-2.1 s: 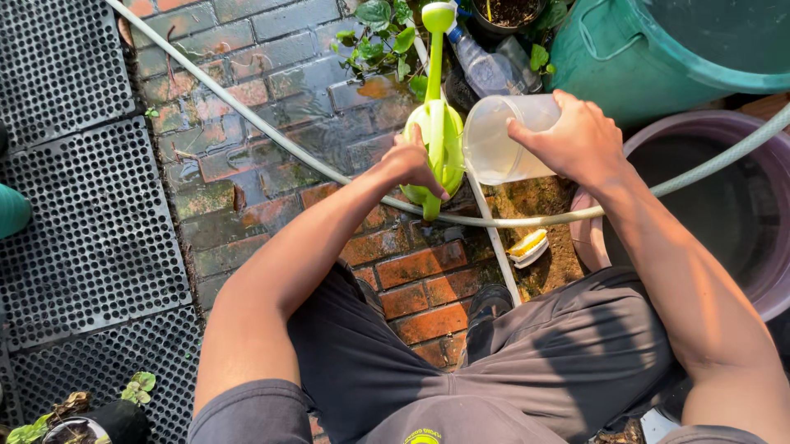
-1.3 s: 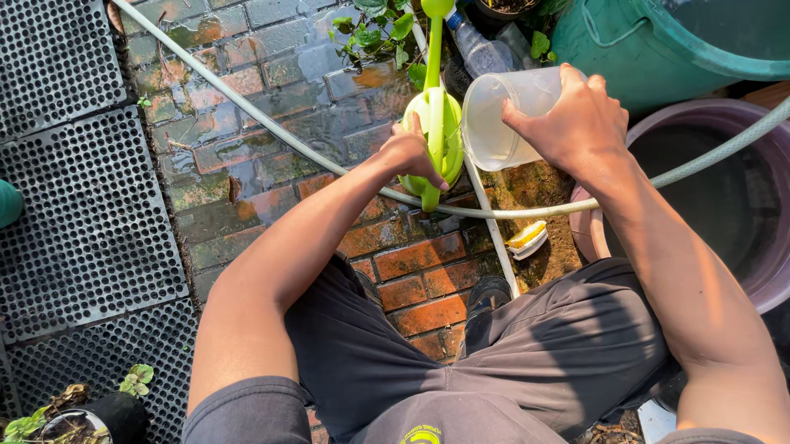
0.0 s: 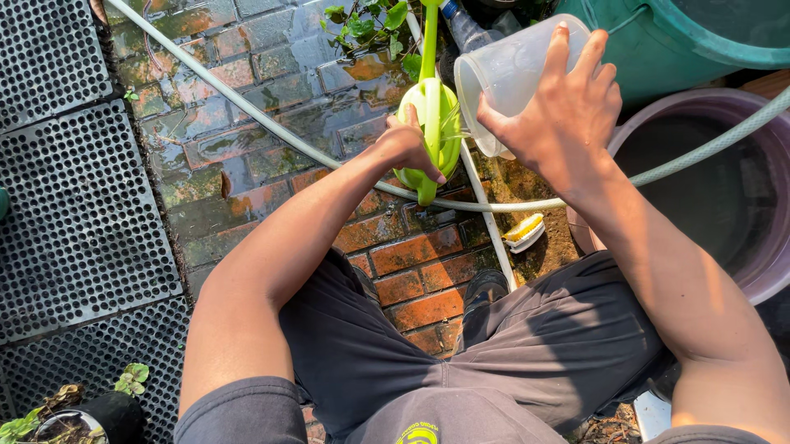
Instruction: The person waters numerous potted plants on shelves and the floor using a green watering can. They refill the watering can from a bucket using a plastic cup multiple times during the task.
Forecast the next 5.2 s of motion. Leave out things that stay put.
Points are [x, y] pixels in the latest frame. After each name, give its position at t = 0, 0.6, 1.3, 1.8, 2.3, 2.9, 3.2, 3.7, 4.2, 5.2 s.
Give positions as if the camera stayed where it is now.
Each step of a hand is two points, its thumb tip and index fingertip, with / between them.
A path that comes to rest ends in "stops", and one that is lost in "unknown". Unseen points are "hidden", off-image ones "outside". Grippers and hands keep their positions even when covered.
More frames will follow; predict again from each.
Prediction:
lime green watering can: [430, 133] [431, 131] [434, 129] [436, 128] [440, 126] [445, 126] stops
large translucent plastic cup: [518, 84] [532, 52] outside outside [613, 57] [531, 124] [532, 115] [535, 94] [540, 88] [527, 71]
left hand: [442, 184]/[402, 104] [443, 181]/[402, 103] [451, 180]/[422, 154] [450, 177]/[426, 151] [453, 169]/[393, 95] [456, 171]/[397, 100] [458, 172]/[400, 100] [459, 175]/[407, 118] [462, 173]/[401, 101] [463, 172]/[402, 100]
right hand: [484, 104]/[571, 23] [495, 89]/outside outside outside outside/[674, 11] [539, 114]/[603, 72] [530, 104]/[609, 43] [524, 90]/[598, 77] [535, 82]/[600, 57] [520, 104]/[579, 48]

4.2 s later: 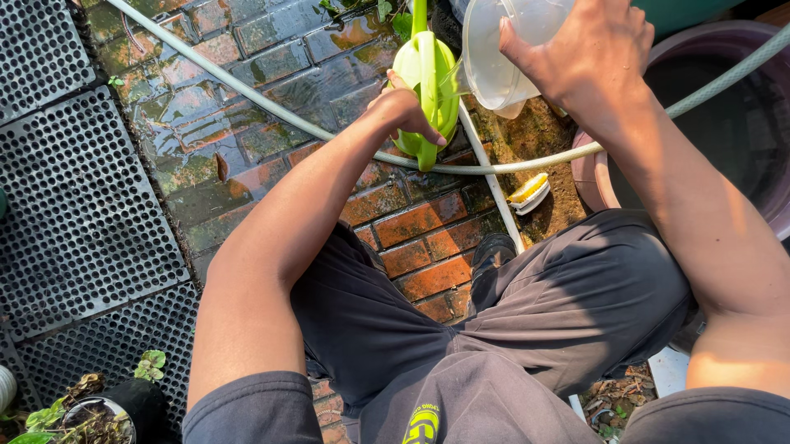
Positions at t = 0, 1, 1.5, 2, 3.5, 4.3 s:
large translucent plastic cup: [518, 44] [502, 26] hidden hidden outside hidden
left hand: [445, 143]/[377, 72] [446, 142]/[378, 70] [448, 140]/[380, 69] [436, 142]/[376, 73] [450, 161]/[438, 152] unknown
right hand: [507, 37]/[577, 3] [492, 62]/outside unknown

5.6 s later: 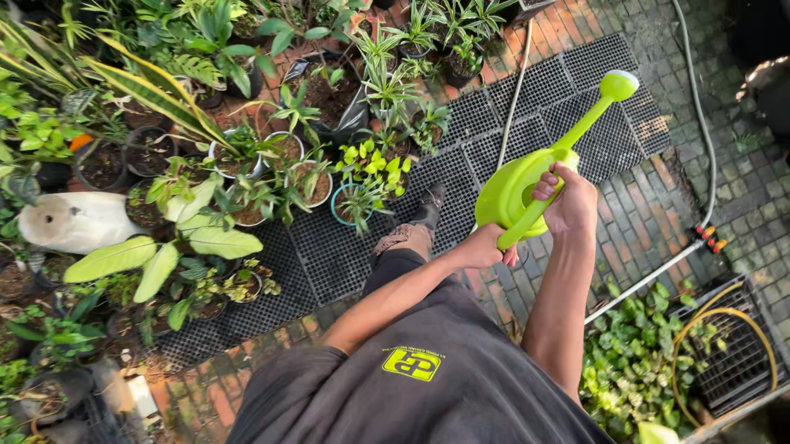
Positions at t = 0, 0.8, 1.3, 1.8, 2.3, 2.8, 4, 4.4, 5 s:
lime green watering can: [523, 195] [558, 21] outside outside outside outside outside outside outside
left hand: [501, 257]/[504, 260] [563, 89]/[566, 87] outside outside outside outside outside outside outside
right hand: [559, 165]/[553, 166] outside outside outside outside outside outside outside outside

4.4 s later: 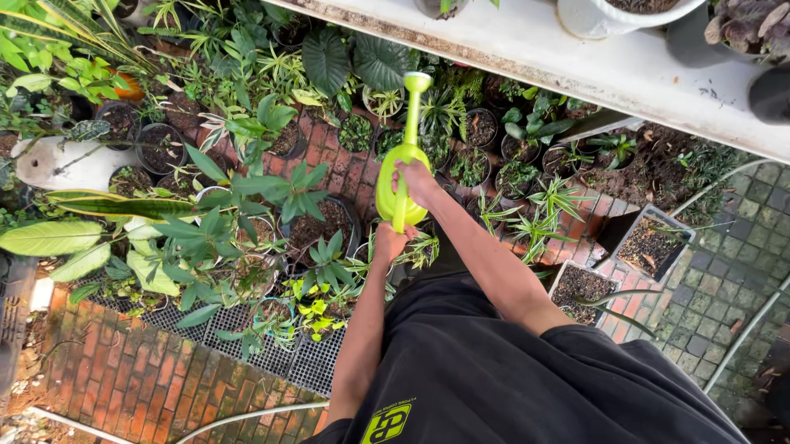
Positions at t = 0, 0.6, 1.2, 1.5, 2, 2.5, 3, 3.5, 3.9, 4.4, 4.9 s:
lime green watering can: [402, 186] [386, 167] [531, 55] [508, 18] [646, 5] [734, 7] outside outside outside outside [366, 38]
left hand: [407, 235]/[411, 236] [365, 227]/[372, 221] [518, 53]/[508, 50] [492, 6]/[486, 10] outside outside outside/[467, 7] outside/[382, 4] outside outside/[432, 17] [445, 68]/[433, 79]
right hand: [389, 155]/[388, 159] [399, 122]/[389, 128] outside outside outside outside outside outside outside outside [347, 17]/[343, 18]

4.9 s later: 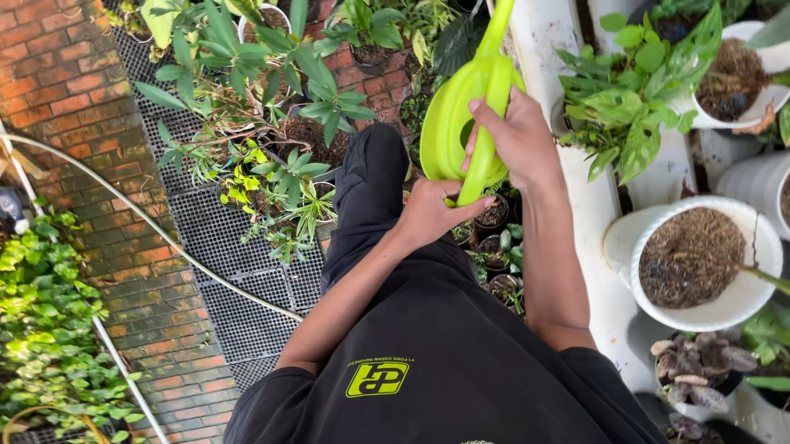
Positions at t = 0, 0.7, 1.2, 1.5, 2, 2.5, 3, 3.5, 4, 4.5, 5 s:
lime green watering can: [469, 126] [511, 76] outside outside outside outside outside [716, 134] outside outside outside
left hand: [486, 203]/[475, 195] [500, 189]/[499, 177] [498, 53]/[500, 62] outside outside outside outside [691, 178]/[641, 183] outside outside outside
right hand: [473, 103]/[472, 97] [544, 26]/[534, 28] outside outside outside outside outside outside outside outside outside

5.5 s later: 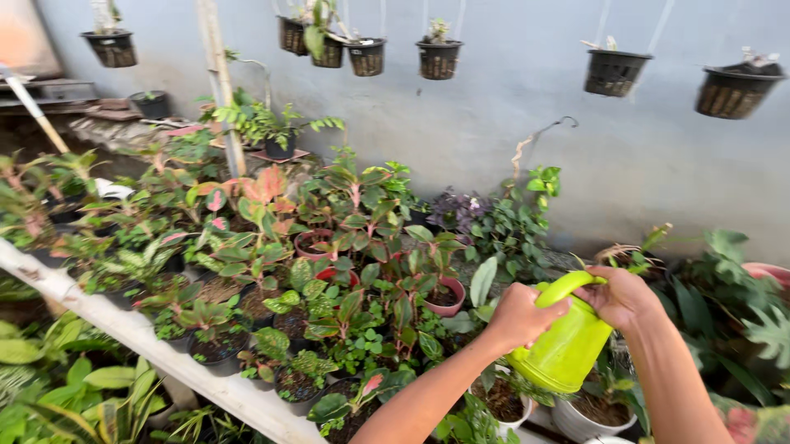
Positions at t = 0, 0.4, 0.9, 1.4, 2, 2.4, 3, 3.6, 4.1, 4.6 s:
lime green watering can: [562, 335] [424, 307] [264, 338] [317, 285] [383, 323] [312, 368] outside outside outside outside
left hand: [568, 304]/[554, 321] [429, 285]/[422, 298] [265, 312]/[252, 346] [322, 267]/[311, 287] [382, 305]/[373, 326] [338, 394]/[335, 391] outside outside outside outside
right hand: [574, 248]/[568, 250] [431, 232]/[429, 232] [274, 258]/[275, 260] [326, 214]/[327, 218] [410, 252]/[405, 259] [334, 319]/[327, 315] outside outside outside outside

